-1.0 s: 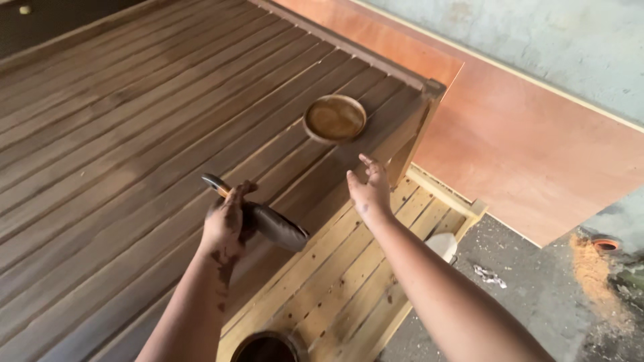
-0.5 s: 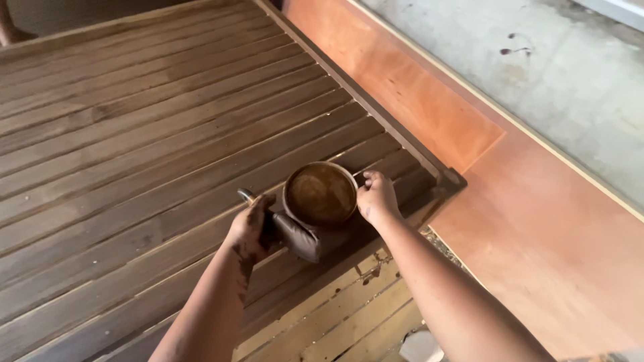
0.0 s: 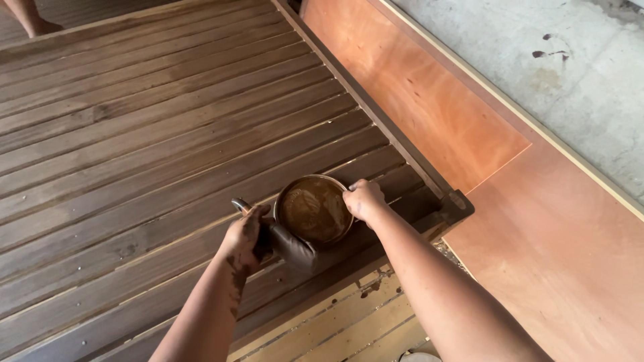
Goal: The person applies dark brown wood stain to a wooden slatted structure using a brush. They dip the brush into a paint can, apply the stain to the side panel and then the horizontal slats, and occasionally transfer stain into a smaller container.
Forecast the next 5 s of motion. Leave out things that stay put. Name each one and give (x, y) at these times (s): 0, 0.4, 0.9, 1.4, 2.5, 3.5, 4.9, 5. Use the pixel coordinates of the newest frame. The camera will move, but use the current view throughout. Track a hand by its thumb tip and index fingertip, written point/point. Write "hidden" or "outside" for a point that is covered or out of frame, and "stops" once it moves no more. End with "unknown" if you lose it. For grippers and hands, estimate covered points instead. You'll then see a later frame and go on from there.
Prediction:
stain-covered paintbrush: (276, 234) (270, 235) (186, 281) outside outside outside outside outside
round stain-coated can lid: (314, 210) (319, 209) (289, 310) outside outside outside stops
left hand: (266, 205)/(271, 221) (260, 204)/(274, 219) (159, 255)/(172, 265) outside outside outside outside outside
right hand: (343, 193)/(350, 187) (351, 182)/(350, 177) (356, 286)/(326, 269) outside (282, 359)/outside outside (171, 313)/(172, 290) (171, 309)/(171, 288)

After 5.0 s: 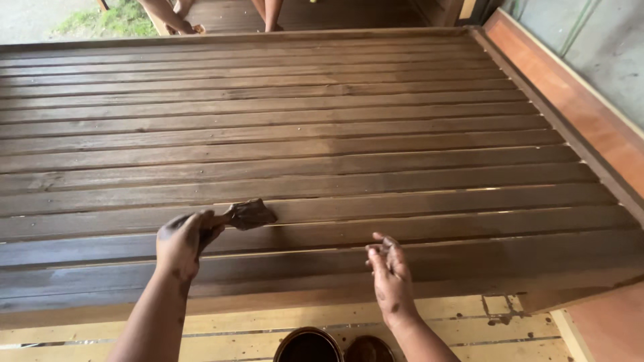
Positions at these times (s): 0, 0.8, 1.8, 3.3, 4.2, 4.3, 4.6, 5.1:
stain-covered paintbrush: (223, 218) (145, 215) (149, 218) (222, 216) (498, 200) (530, 197) (577, 192) (443, 198)
left hand: (204, 210)/(209, 214) (153, 211)/(152, 201) (203, 214)/(190, 208) (234, 224)/(237, 209) (507, 204)/(504, 195) (540, 202)/(534, 195) (592, 199)/(581, 187) (456, 205)/(455, 197)
right hand: (371, 254)/(370, 239) (352, 244)/(363, 225) (418, 247)/(434, 230) (465, 249)/(475, 229) (568, 251)/(600, 235) (564, 251)/(599, 236) (564, 259)/(603, 241) (559, 249)/(590, 235)

